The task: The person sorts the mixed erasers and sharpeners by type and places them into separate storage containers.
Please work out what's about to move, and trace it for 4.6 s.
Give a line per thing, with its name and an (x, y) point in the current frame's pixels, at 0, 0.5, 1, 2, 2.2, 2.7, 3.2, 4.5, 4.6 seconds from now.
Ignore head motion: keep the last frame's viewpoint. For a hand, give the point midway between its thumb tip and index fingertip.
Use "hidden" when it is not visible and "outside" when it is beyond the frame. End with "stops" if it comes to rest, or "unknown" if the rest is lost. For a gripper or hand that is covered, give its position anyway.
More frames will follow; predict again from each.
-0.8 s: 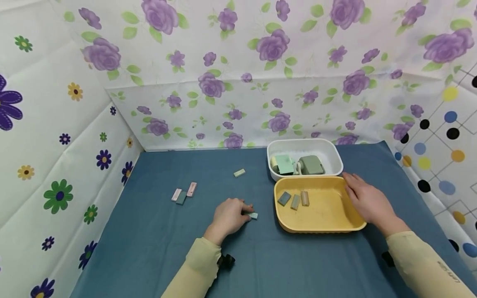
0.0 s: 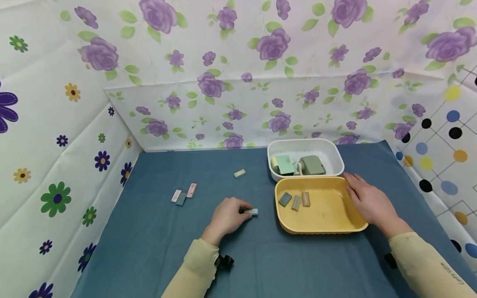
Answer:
light blue eraser: (253, 211) (252, 206) (252, 203) (261, 194) (265, 193) (282, 195) (302, 200) hidden hidden
left hand: (250, 210) (250, 204) (249, 201) (258, 193) (263, 192) (279, 193) (299, 198) (311, 193) (311, 193)

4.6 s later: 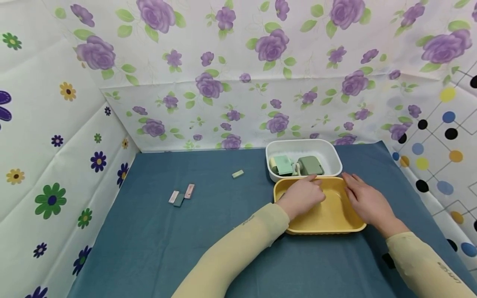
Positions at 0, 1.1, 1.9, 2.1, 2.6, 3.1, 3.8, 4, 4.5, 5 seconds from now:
left hand: (309, 194) (317, 202) (309, 195) (305, 195) (286, 191) (253, 174) (239, 173) stops

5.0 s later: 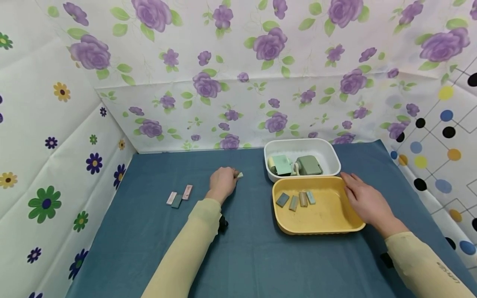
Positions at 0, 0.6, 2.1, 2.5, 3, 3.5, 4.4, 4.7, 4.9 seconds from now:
pale green eraser: (238, 175) (238, 176) (246, 174) (257, 173) (274, 180) (282, 186) (299, 194) (305, 198) (308, 200)
left hand: (237, 176) (237, 175) (245, 173) (255, 173) (271, 180) (279, 185) (294, 194) (302, 197) (304, 199)

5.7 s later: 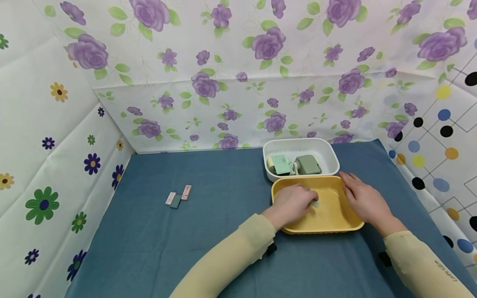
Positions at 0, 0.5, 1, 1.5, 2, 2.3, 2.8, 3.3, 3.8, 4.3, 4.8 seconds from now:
left hand: (308, 201) (310, 200) (315, 198) (320, 197) (323, 197) (321, 199) (325, 200) (321, 198) (309, 192) (289, 189) (264, 186)

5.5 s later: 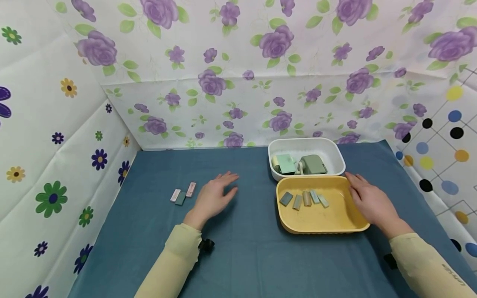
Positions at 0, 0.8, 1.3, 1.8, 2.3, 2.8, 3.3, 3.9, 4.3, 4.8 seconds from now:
left hand: (236, 182) (198, 186) (194, 187) (191, 187) (191, 188) (188, 192) (191, 188) stops

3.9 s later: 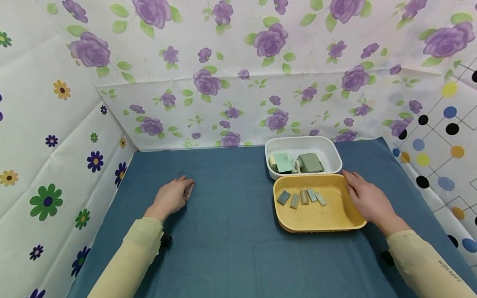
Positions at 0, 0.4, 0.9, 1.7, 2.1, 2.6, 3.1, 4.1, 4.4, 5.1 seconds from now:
pink eraser: (189, 190) (189, 190) (190, 190) (222, 191) (246, 194) (272, 200) (289, 203) (315, 213) (322, 214) (335, 203)
left hand: (189, 187) (189, 187) (189, 187) (222, 190) (246, 192) (270, 199) (287, 202) (310, 215) (316, 216) (327, 207)

